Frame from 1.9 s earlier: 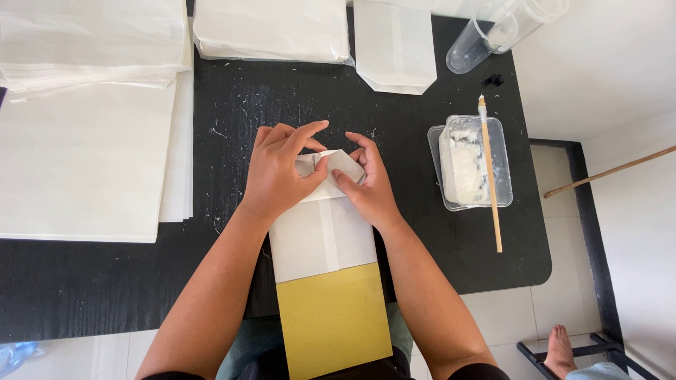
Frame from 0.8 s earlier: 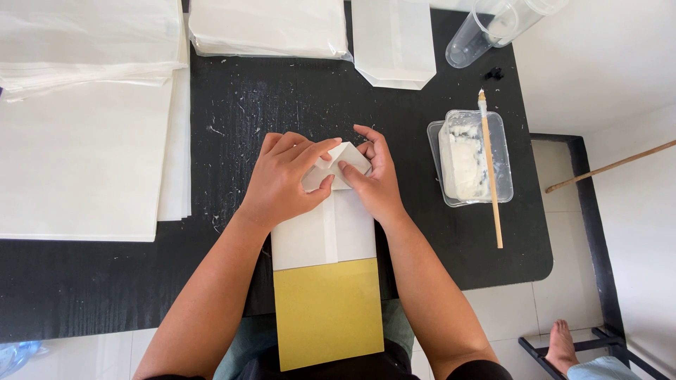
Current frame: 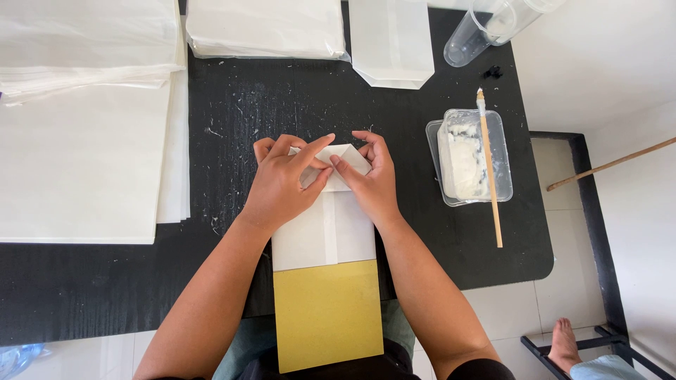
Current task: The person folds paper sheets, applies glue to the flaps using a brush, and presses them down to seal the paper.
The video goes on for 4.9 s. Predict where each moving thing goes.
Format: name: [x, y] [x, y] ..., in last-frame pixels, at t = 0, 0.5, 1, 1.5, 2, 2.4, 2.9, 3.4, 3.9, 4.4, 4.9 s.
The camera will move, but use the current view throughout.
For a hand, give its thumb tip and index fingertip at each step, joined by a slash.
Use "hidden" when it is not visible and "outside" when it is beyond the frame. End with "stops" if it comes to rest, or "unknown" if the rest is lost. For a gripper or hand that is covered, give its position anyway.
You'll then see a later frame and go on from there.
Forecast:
left hand: [327, 168]/[335, 141] [323, 174]/[334, 155] [311, 154]/[292, 120] [323, 170]/[302, 119] [326, 174]/[308, 118] [311, 154]/[305, 120] [313, 176]/[310, 128] [311, 175]/[307, 123] [307, 156]/[303, 124] [310, 152]/[313, 140] [280, 149]/[303, 134]
right hand: [334, 160]/[355, 135] [334, 162]/[359, 138] [334, 160]/[357, 137] [364, 145]/[362, 133] [336, 163]/[356, 133] [337, 159]/[354, 133] [342, 164]/[352, 135] [346, 159]/[354, 129] [356, 149]/[354, 129] [340, 156]/[349, 134] [363, 151]/[354, 135]

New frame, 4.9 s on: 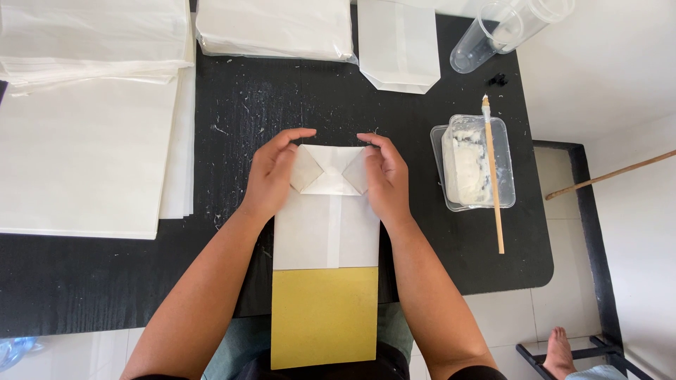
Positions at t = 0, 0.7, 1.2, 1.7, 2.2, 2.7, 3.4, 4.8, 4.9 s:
white paper bag: [327, 208] [325, 210] [325, 210] [325, 211] [325, 210] [323, 211] [335, 214] [496, 186] [524, 159]
yellow cardboard template: [325, 283] [323, 284] [323, 284] [323, 284] [321, 285] [317, 287] [320, 286] [214, 201] [207, 196]
left hand: [289, 150]/[312, 135] [310, 171]/[317, 132] [316, 171]/[315, 130] [316, 175]/[316, 129] [298, 150]/[311, 130] [289, 142]/[307, 130] [324, 167]/[320, 131] [115, 250]/[109, 212] [123, 255]/[118, 229]
right hand: [370, 154]/[362, 138] [357, 162]/[359, 136] [347, 166]/[360, 135] [356, 168]/[359, 135] [353, 159]/[361, 134] [337, 218]/[349, 141] [355, 164]/[360, 154] [573, 221]/[590, 218] [585, 209]/[599, 200]

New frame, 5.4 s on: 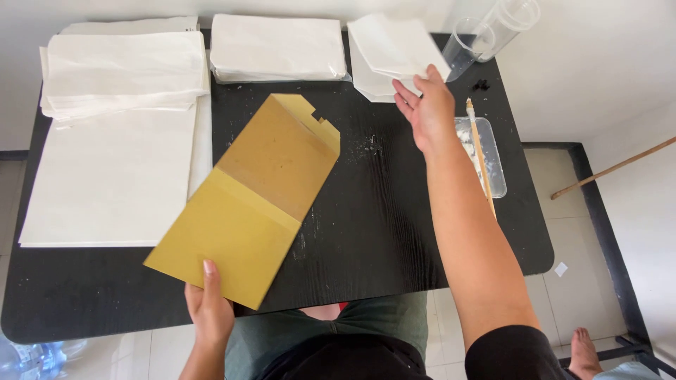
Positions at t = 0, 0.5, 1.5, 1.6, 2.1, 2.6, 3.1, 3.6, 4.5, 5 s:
white paper bag: [397, 50] [393, 54] [386, 53] [375, 46] stops
yellow cardboard template: [254, 196] [277, 198] [281, 198] [287, 199] [310, 199] stops
white paper sheet: [114, 174] [114, 174] [114, 174] [114, 174] [114, 174] [114, 174] [97, 172] [94, 168] [43, 160] outside
left hand: [207, 262]/[209, 239] [239, 259]/[251, 248] [243, 258]/[256, 258] [253, 260]/[253, 276] [238, 317]/[264, 318] [158, 230]/[154, 209] [141, 221]/[144, 203] [163, 220]/[172, 208] [108, 188]/[111, 190] outside
right hand: [417, 79]/[431, 68] [404, 81]/[418, 70] [369, 90]/[383, 64] [370, 83]/[383, 53] [328, 229]/[316, 210] [338, 247]/[331, 223] [336, 245]/[330, 223] [335, 245]/[330, 221] stops

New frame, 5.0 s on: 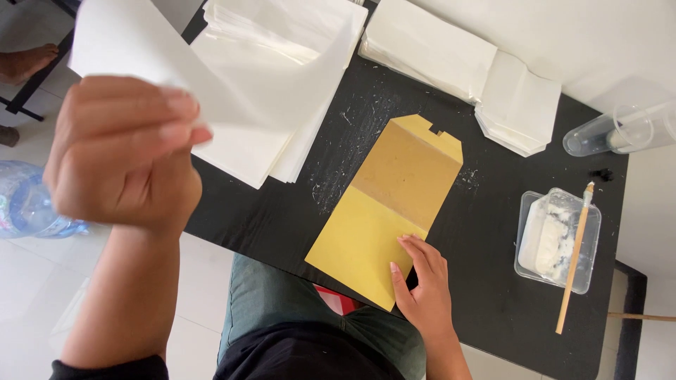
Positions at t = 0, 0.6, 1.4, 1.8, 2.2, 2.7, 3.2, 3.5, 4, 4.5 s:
yellow cardboard template: [387, 211] [387, 211] [387, 211] [387, 211] [387, 211] [387, 211] [356, 250] [363, 246] [283, 133] [378, 213]
white paper sheet: [227, 79] [500, 273] [458, 198] [422, 182] [417, 177] [411, 177] [421, 182] [416, 172] [453, 116] [453, 116]
left hand: [197, 99]/[177, 135] outside/[457, 365] [372, 57]/[363, 29] [358, 82]/[354, 71] [354, 61]/[372, 75] [344, 70]/[374, 69] [381, 126]/[393, 122] [365, 96]/[367, 93] [255, 27]/[248, 13] [360, 88]/[362, 83]
right hand: [393, 266]/[398, 240] [457, 304]/[458, 303] [563, 220]/[599, 202] [479, 190]/[499, 165] [437, 199]/[452, 176] [439, 198]/[452, 177] [441, 200]/[455, 180] [443, 199]/[456, 178] [446, 198]/[459, 175] [445, 191]/[459, 169]

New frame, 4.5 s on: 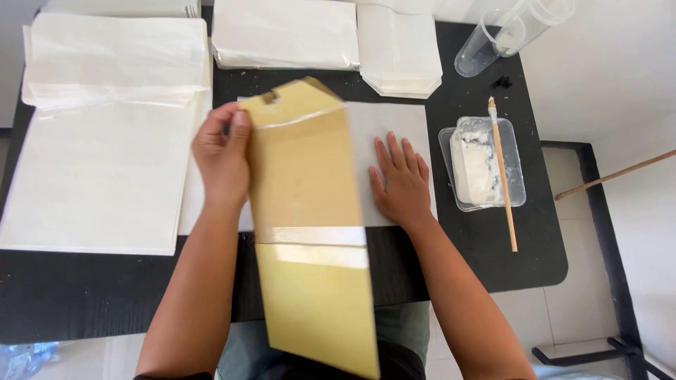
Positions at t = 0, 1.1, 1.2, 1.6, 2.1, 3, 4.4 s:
yellow cardboard template: [309, 230] [335, 229] [335, 224] [337, 219] stops
left hand: [235, 113]/[235, 106] [300, 142]/[300, 139] [299, 135]/[300, 132] [300, 132]/[300, 130] [303, 131]/[301, 131] [304, 130]/[304, 132] [308, 130]/[307, 129]
right hand: [373, 171]/[377, 142] [390, 158]/[389, 135] [390, 157]/[390, 135] [390, 154]/[389, 132] [392, 151]/[389, 131] [382, 155]/[388, 132] [383, 155]/[388, 131]

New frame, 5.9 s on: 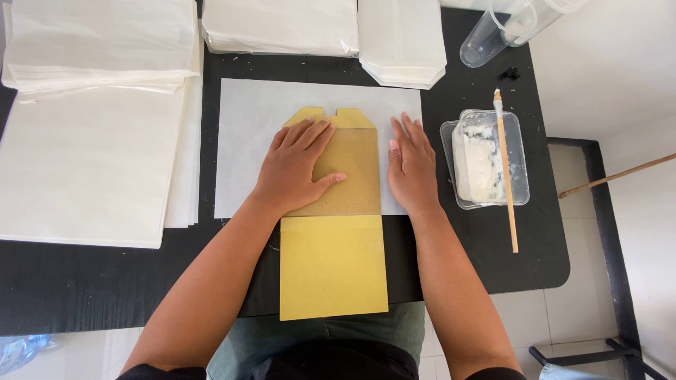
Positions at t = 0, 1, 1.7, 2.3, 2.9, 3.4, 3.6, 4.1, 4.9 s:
white paper sheet: [319, 96] [295, 99] [259, 137] [260, 136] [262, 146] [262, 157] stops
left hand: [342, 175]/[333, 130] [340, 172]/[328, 130] [316, 153]/[323, 131] [339, 180]/[330, 139] [341, 194]/[334, 149] [338, 197]/[349, 149] [323, 202]/[362, 190] [381, 154]/[377, 121] [380, 179]/[377, 144]
right hand: [393, 142]/[392, 120] [407, 161]/[411, 171] [334, 166]/[338, 179] [339, 245]/[360, 200] [350, 262]/[372, 222] [352, 259]/[372, 222] [349, 258]/[367, 221] [350, 261]/[368, 224] [357, 259]/[373, 222]

